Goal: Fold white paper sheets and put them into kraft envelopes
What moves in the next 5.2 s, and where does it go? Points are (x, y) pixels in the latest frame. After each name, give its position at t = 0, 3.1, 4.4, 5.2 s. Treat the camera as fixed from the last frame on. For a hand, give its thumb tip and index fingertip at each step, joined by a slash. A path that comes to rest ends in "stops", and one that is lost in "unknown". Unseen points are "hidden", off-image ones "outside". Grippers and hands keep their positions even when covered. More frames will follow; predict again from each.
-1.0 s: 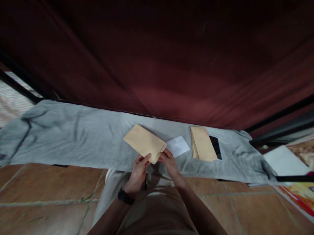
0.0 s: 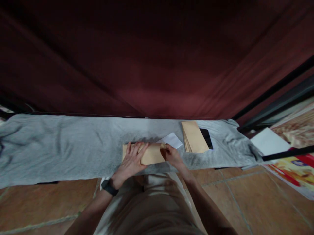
kraft envelope: (144, 153) (143, 153) (136, 152) (134, 153)
folded white paper sheet: (170, 142) (170, 142) (176, 138) (170, 149)
left hand: (146, 163)/(148, 144) (140, 158)/(145, 143) (136, 159)/(135, 143) (136, 158)/(134, 143)
right hand: (164, 152)/(160, 151) (171, 150)/(167, 148) (186, 138)/(185, 137) (180, 146)/(179, 149)

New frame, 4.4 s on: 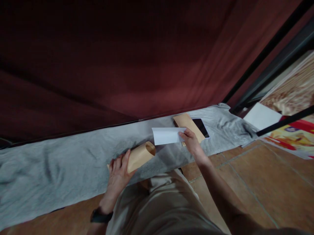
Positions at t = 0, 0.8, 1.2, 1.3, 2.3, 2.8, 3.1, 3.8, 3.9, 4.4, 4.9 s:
kraft envelope: (132, 160) (130, 162) (134, 161) (135, 160) (142, 158) (142, 156) (143, 155) (150, 138) (150, 138) (149, 146) (148, 147)
folded white paper sheet: (169, 136) (166, 148) (165, 148) (164, 150) (161, 146) (162, 145) (163, 145) (168, 145) (166, 147) hidden hidden
left hand: (133, 166)/(128, 151) (134, 166)/(128, 151) (136, 168)/(132, 151) (137, 167)/(133, 151) (145, 166)/(141, 148) (145, 165)/(141, 148) (145, 164)/(142, 147) (140, 154)/(128, 144) (141, 151)/(139, 147) (150, 156)/(146, 149) (151, 136)/(151, 129)
right hand: (179, 133)/(178, 133) (176, 143)/(175, 146) (173, 141)/(170, 144) (171, 145)/(168, 147) (159, 152)/(157, 155) (161, 152)/(162, 152) (163, 152)/(165, 149) (162, 150)/(163, 148) (159, 151)/(161, 148) (162, 153)/(159, 144) (157, 159)/(152, 153)

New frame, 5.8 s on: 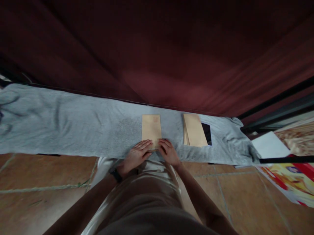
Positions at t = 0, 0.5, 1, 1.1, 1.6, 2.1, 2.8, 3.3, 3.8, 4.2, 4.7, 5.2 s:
kraft envelope: (152, 132) (152, 132) (152, 131) (152, 131) (152, 132) (152, 131) (155, 126) (159, 129) (156, 131) (153, 132) stops
left hand: (151, 153)/(154, 144) (147, 149)/(152, 145) (145, 155)/(151, 147) (146, 157)/(150, 148) (151, 159)/(150, 147) (147, 159)/(149, 149) (154, 142)/(151, 131) (157, 143)/(154, 145) unknown
right hand: (159, 149)/(156, 144) (160, 147)/(157, 147) (148, 159)/(148, 148) (148, 160)/(148, 149) (159, 156)/(157, 147) (159, 156)/(157, 147) (157, 146)/(157, 139) (158, 141)/(156, 143) (157, 148)/(155, 149) (157, 150)/(154, 143) (155, 152)/(154, 142) (162, 149)/(158, 147)

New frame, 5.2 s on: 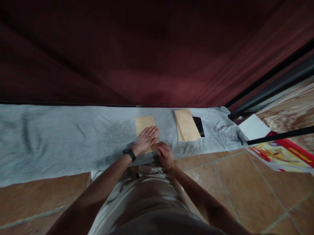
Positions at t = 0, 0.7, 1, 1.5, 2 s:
left hand: (155, 139)/(158, 131) (158, 162)/(160, 151) stops
right hand: (158, 150)/(153, 149) (142, 142)/(135, 138) (141, 130)/(137, 124) (143, 140)/(138, 132) (141, 130)/(140, 124)

